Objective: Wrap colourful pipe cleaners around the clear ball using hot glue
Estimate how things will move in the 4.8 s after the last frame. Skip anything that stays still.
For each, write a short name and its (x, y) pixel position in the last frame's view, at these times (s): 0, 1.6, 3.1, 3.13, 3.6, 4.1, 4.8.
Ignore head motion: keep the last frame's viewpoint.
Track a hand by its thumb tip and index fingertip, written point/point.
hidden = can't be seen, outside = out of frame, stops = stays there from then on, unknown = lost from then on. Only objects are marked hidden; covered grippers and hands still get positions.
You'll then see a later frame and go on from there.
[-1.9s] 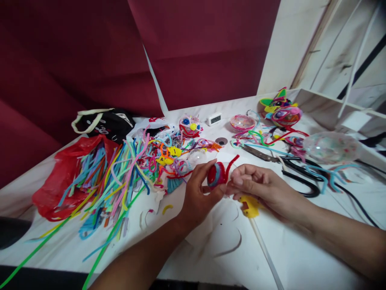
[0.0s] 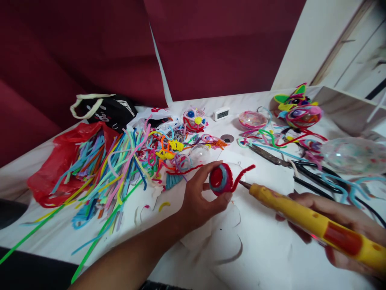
ball wrapped in red and blue pipe cleaners: (221, 180) (224, 183) (225, 186) stops
yellow hot glue gun: (314, 223) (312, 222) (315, 225) (315, 225) (316, 220) (305, 206) (272, 217)
left hand: (230, 195)/(220, 164) (234, 203)/(225, 166) (231, 206)/(227, 168) (231, 206)/(227, 168) (233, 210)/(230, 171) (229, 207)/(229, 170) (227, 205)/(228, 172)
right hand: (333, 249)/(285, 212) (330, 258)/(297, 227) (346, 269)/(309, 237) (345, 266)/(310, 237) (340, 261)/(308, 233) (305, 223)/(299, 196) (274, 209)/(270, 194)

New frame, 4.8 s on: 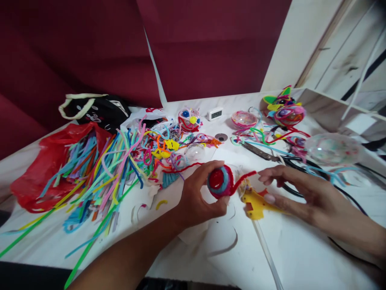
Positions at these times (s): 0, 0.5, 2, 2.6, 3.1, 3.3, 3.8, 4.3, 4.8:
ball wrapped in red and blue pipe cleaners: (221, 181) (225, 186) (234, 201) (235, 189) (228, 167) (226, 168) (221, 176) (221, 179) (221, 181)
left hand: (223, 198)/(223, 166) (225, 202)/(230, 170) (231, 224)/(234, 179) (229, 211)/(223, 162) (220, 176)/(218, 160) (218, 178)/(219, 158) (229, 188)/(218, 163) (223, 190)/(220, 165) (223, 192)/(222, 168)
right hand: (265, 197)/(261, 185) (245, 178)/(247, 184) (249, 197)/(241, 180) (253, 192)/(232, 171) (241, 174)/(236, 160) (238, 175)/(234, 163) (231, 186)/(233, 173) (232, 188)/(230, 179) (233, 191)/(233, 182)

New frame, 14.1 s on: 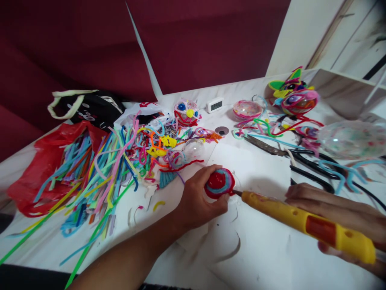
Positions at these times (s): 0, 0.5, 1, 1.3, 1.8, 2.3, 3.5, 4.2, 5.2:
ball wrapped in red and blue pipe cleaners: (220, 183) (219, 183) (216, 179) (214, 178) (215, 182) (218, 182) (219, 186) (215, 184) (209, 178)
yellow hot glue gun: hidden hidden hidden (274, 191) (277, 201) stops
left hand: (225, 195)/(222, 168) (225, 194)/(221, 168) (221, 190)/(220, 167) (220, 188)/(219, 167) (224, 193)/(222, 170) (224, 194)/(222, 170) (226, 198)/(224, 173) (218, 196)/(220, 173) (214, 190)/(212, 167)

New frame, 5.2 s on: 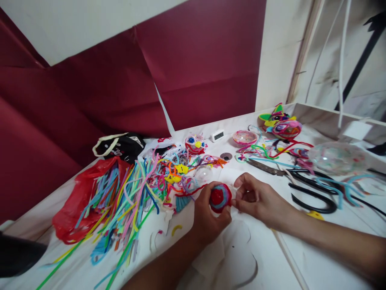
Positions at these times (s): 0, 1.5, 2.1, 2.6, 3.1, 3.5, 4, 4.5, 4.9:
ball wrapped in red and blue pipe cleaners: (220, 197) (227, 204) (223, 200) stops
light blue pipe cleaner: hidden hidden (211, 142) (214, 140) (220, 143) (242, 137) (266, 130) (308, 130) (318, 136)
left hand: (226, 208)/(222, 187) (232, 218)/(230, 194) (228, 211)/(226, 192) (226, 209)/(225, 190) (227, 209)/(226, 189) (228, 207)/(226, 189) (227, 206)/(226, 189) (228, 207)/(227, 190) (230, 209)/(229, 191)
right hand: (232, 201)/(236, 189) (183, 165)/(184, 165) (216, 129)/(214, 127) (217, 127)/(217, 124) (225, 132)/(226, 128) (241, 135)/(241, 128) (250, 125)/(247, 123) (270, 152)/(259, 153) (273, 180)/(269, 184)

